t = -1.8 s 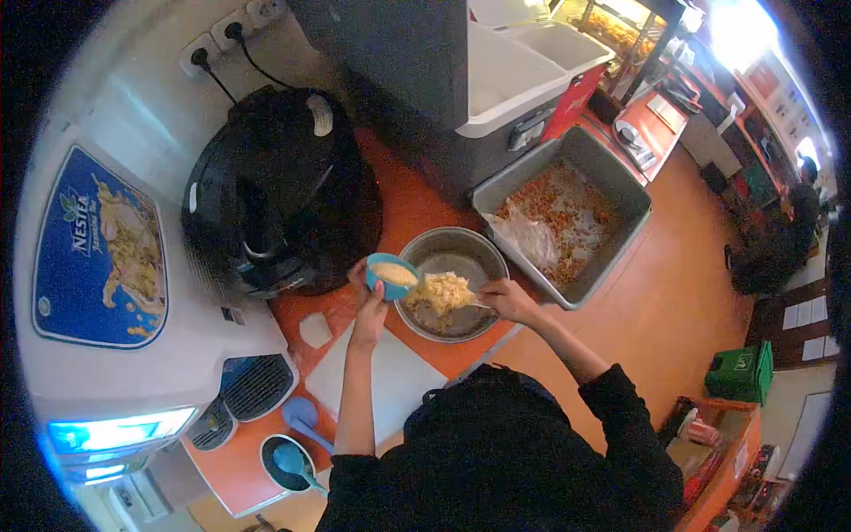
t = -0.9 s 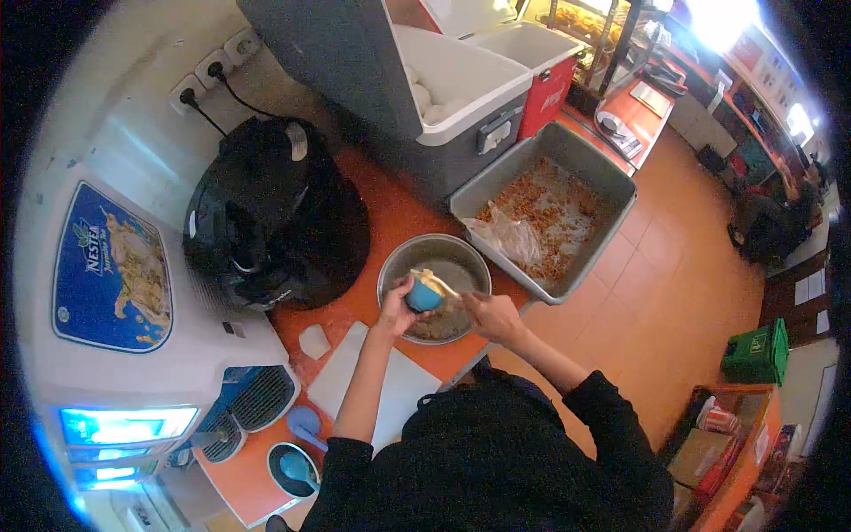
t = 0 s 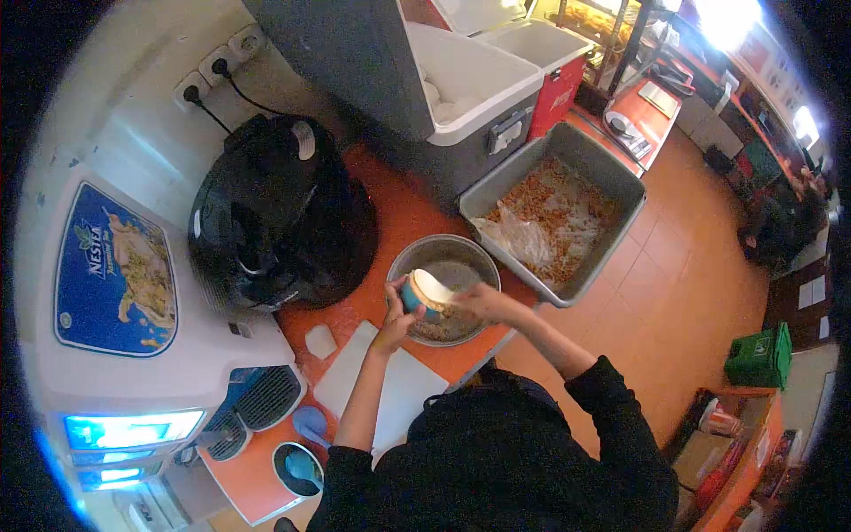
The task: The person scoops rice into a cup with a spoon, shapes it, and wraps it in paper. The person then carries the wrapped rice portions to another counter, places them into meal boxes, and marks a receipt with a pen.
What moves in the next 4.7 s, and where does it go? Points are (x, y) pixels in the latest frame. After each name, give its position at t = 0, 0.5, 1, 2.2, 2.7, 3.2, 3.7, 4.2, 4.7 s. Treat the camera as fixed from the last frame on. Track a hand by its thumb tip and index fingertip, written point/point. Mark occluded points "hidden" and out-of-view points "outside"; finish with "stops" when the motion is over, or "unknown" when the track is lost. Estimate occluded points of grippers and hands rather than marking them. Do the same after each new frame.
small blue cup: (415, 295) (419, 293) (427, 294) (419, 300) (408, 294) (414, 301) (391, 308) (389, 288) (391, 287)
white rice paddle: (436, 289) (433, 285) (443, 284) (436, 286) (431, 285) (430, 290) (439, 268) (438, 298) (442, 298)
left hand: (431, 306)/(406, 277) (430, 311)/(402, 274) (435, 314)/(408, 281) (447, 313)/(396, 281) (432, 300)/(385, 289) (444, 312)/(389, 290) (425, 322)/(367, 295) (411, 297)/(360, 286) (414, 297)/(365, 286)
right hand: (449, 294)/(454, 302) (451, 298)/(455, 302) (458, 294)/(464, 295) (456, 290)/(471, 305) (452, 297)/(461, 322) (449, 298)/(462, 321) (457, 281)/(469, 293) (455, 293)/(454, 287) (458, 297)/(463, 292)

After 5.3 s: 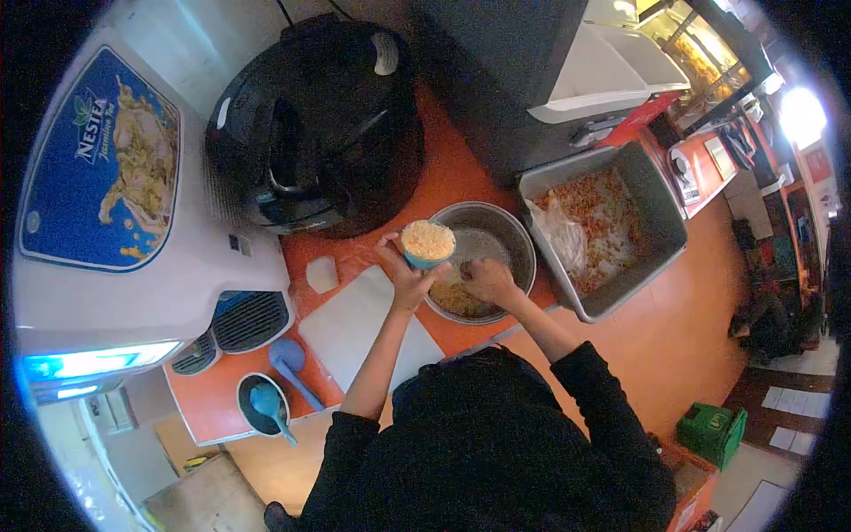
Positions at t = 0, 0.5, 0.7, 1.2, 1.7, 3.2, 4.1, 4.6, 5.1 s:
small blue cup: (427, 245) (418, 240) (423, 244) (460, 261) (451, 273) (354, 347) (367, 321) (445, 265) (445, 265)
white rice paddle: (455, 274) (465, 279) (497, 248) (503, 240) (478, 264) (491, 270) stops
left hand: (449, 264)/(398, 234) (434, 260)/(393, 228) (432, 271)/(400, 230) (468, 298)/(440, 245) (461, 314)/(433, 259) (385, 404)/(348, 376) (389, 400)/(381, 387) (381, 399)/(375, 392) (386, 388)/(377, 374)
right hand: (465, 279)/(465, 273) (497, 286)/(492, 290) (528, 271)/(520, 273) (533, 292)/(537, 265) (517, 284)/(526, 312) (347, 364)/(336, 338) (363, 341)/(370, 306) (394, 364)/(391, 347) (391, 368)/(392, 362)

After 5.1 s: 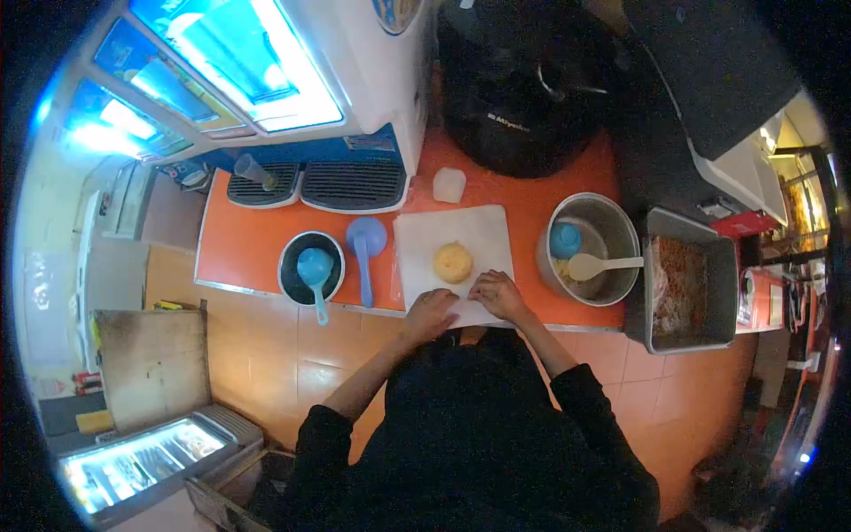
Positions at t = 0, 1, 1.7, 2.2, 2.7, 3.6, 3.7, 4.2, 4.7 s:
left hand: (455, 317)/(455, 298) (412, 256)/(416, 268) (401, 282)/(410, 301) (420, 242)/(421, 237) (445, 242)/(452, 231) unknown
right hand: (471, 300)/(475, 295) (503, 254)/(499, 253) (455, 287)/(447, 258) (458, 282)/(447, 255) (464, 286)/(451, 260) (486, 235)/(486, 229) (505, 231)/(507, 224) (481, 284)/(477, 268) (475, 258)/(476, 241)

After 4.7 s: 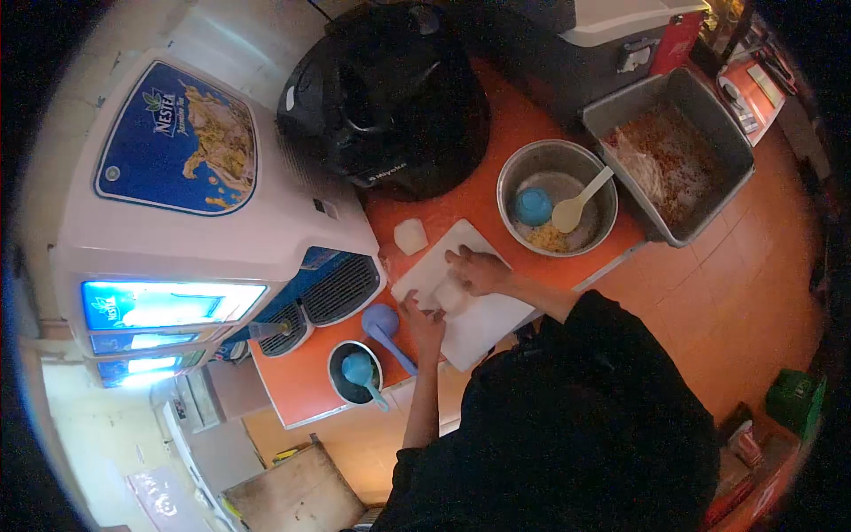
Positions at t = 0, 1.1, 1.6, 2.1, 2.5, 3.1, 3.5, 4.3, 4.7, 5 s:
white rice paddle: (574, 207) (574, 207) (574, 207) (574, 207) (574, 207) (574, 207) (571, 189) (284, 390) (237, 361) hidden
white paper rice wrap: (451, 294) (454, 307) (444, 302) (453, 274) stops
large metal pot: (557, 198) (557, 198) (557, 198) (557, 198) (557, 198) (572, 188) (552, 201) (297, 423) (253, 375) (231, 356)
small dark metal bowl: (355, 372) (355, 372) (355, 372) (355, 372) (355, 368) (570, 200) (559, 212) (309, 415) (255, 371) hidden
teal plastic ladle: (359, 372) (359, 372) (359, 372) (359, 372) (356, 369) (564, 194) (554, 206) (323, 416) (262, 374) hidden
left hand: (439, 308)/(429, 300) (437, 305)/(437, 293) (418, 293)/(427, 286) (391, 354)/(392, 349) (377, 379)/(371, 374) (550, 232)/(537, 209) (539, 251)/(509, 235) (328, 441)/(332, 440) (265, 391)/(266, 391) (239, 351)/(242, 347)
right hand: (463, 284)/(454, 269) (470, 305)/(451, 289) (455, 301)/(439, 284) (440, 277)/(452, 263) (532, 240)/(538, 212) (603, 214)/(597, 210) (586, 231)/(584, 220) (400, 382)/(385, 362) (429, 342)/(428, 339) (447, 275)/(447, 268)

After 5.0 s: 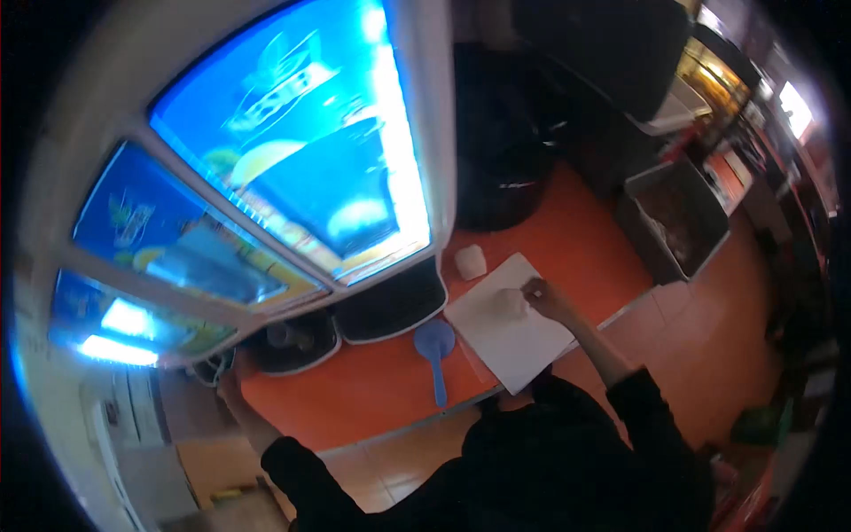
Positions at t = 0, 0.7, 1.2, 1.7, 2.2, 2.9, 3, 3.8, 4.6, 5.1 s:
white paper rice wrap: (509, 305) (519, 302) (587, 307) (540, 269) (463, 369) (569, 331) (603, 313) (772, 269) (796, 221) (782, 183)
white paper rice wrap: (471, 262) (471, 262) (495, 244) (514, 267) (531, 289) (560, 331) (597, 314) hidden (783, 203) (767, 143)
large metal pot: (210, 364) (232, 358) (232, 358) (232, 358) (232, 358) hidden hidden hidden hidden hidden
periwinkle rice paddle: (435, 346) (435, 346) (435, 346) (435, 346) (434, 338) (512, 302) (532, 296) hidden hidden hidden
left hand: (219, 361)/(222, 358) (493, 245)/(454, 256) (520, 243)/(494, 242) (511, 255)/(507, 254) (435, 371)/(457, 351) (555, 264)/(561, 262) (593, 253)/(596, 253) (774, 254)/(772, 268) (782, 196)/(782, 201) (768, 142)/(764, 139)
right hand: (525, 294)/(522, 289) (519, 321)/(530, 289) (584, 312)/(584, 301) (543, 257)/(541, 258) (464, 335)/(462, 335) (539, 328)/(529, 317) (572, 320)/(564, 309) (777, 263)/(769, 266) (799, 219)/(794, 216) (783, 180)/(780, 180)

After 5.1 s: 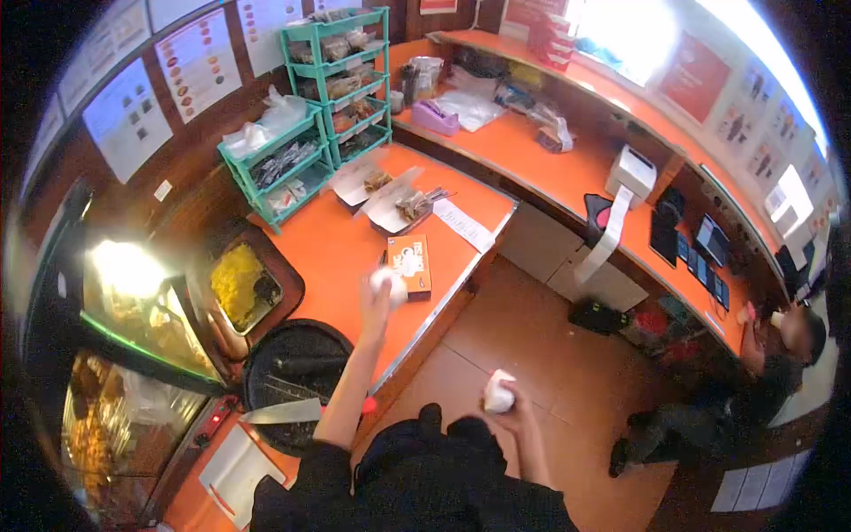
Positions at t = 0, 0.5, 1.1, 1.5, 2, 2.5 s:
white paper rice wrap: (500, 391) (493, 182) (352, 197) (360, 187) stops
white paper rice wrap: (388, 286) (393, 219) stops
left hand: (388, 280)/(379, 269) (394, 219)/(373, 217) (422, 233)/(397, 226) (419, 264)/(395, 248) (471, 247)/(463, 228) (473, 246)/(467, 230)
right hand: (505, 383)/(493, 377) (489, 177)/(486, 175) (338, 194)/(337, 204) (386, 145)/(386, 154) (464, 196)/(462, 194) (463, 191)/(461, 184)

